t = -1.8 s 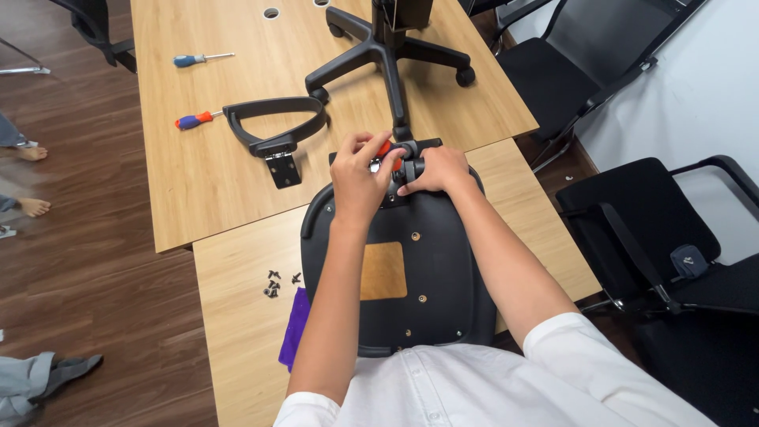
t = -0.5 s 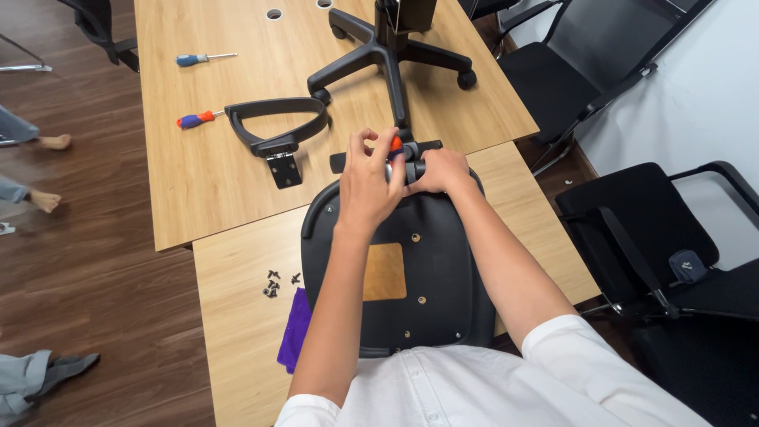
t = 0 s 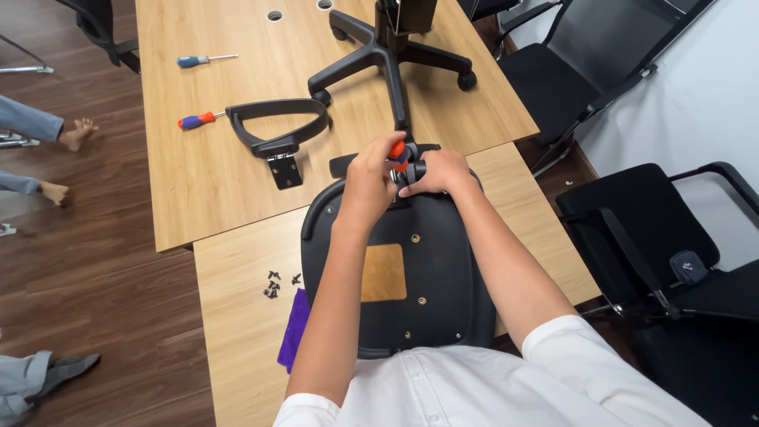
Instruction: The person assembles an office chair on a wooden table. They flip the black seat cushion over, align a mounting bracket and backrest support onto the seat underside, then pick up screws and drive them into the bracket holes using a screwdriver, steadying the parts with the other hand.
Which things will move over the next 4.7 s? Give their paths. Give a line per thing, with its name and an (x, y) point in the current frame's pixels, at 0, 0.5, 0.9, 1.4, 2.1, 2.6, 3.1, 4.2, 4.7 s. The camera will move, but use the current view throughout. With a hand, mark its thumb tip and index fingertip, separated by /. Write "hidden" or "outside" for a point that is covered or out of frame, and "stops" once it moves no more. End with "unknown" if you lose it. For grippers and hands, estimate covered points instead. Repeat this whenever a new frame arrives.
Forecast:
orange and blue screwdriver: (400, 159) (395, 153) (399, 156) (400, 155) (403, 155) (400, 156) (388, 159) (260, 306) (262, 296)
left hand: (383, 169)/(400, 129) (407, 159)/(397, 131) (385, 165)/(402, 128) (387, 163)/(403, 129) (393, 161)/(406, 127) (392, 162)/(407, 129) (396, 161)/(395, 132) (273, 303)/(267, 307) (293, 299)/(278, 300)
right hand: (403, 199)/(429, 175) (402, 199)/(429, 173) (403, 199)/(429, 173) (403, 199)/(429, 174) (402, 199)/(430, 173) (403, 198)/(431, 173) (404, 195)/(431, 171) (408, 195)/(430, 161) (406, 191)/(428, 153)

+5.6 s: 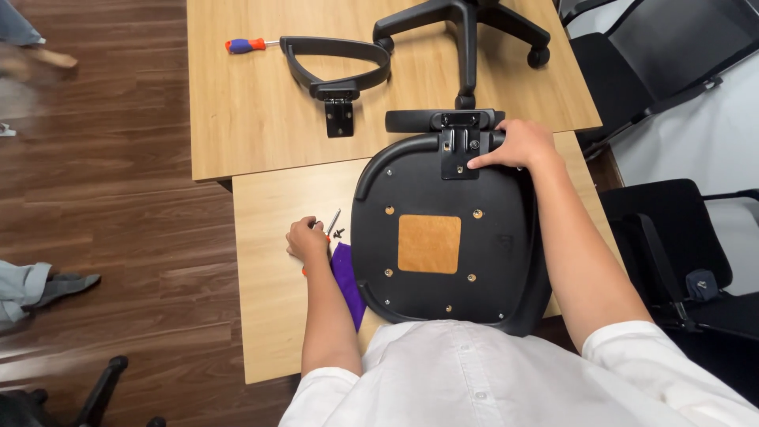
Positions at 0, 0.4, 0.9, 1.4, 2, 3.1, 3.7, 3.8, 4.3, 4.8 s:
small black screw: hidden (316, 203) (389, 175) (451, 162) (459, 143) (331, 189) (307, 234) hidden hidden hidden
left hand: (320, 225)/(316, 220) (319, 206)/(308, 197) (388, 179)/(370, 157) (452, 165)/(443, 140) (454, 144)/(450, 117) (331, 189)/(321, 180) (306, 237)/(301, 233) (318, 235)/(313, 231) (332, 246)/(332, 233) (338, 244)/(334, 238)

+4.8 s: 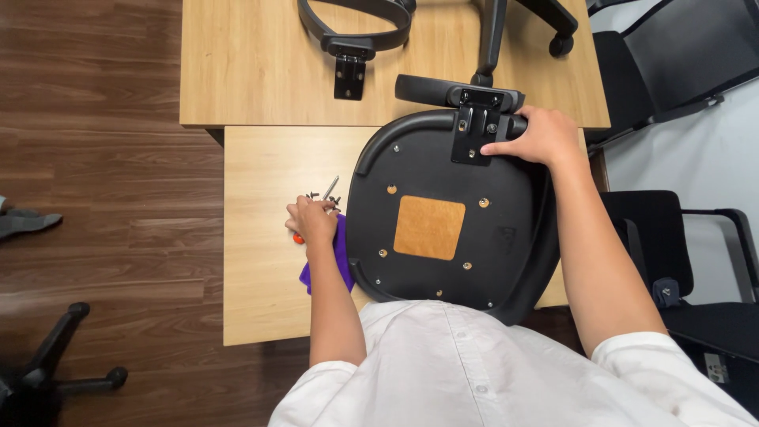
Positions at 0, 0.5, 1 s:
small black screw: (330, 204) (324, 174) (379, 150)
left hand: (337, 213)/(333, 207) (327, 177)/(320, 175) (378, 151)/(366, 139)

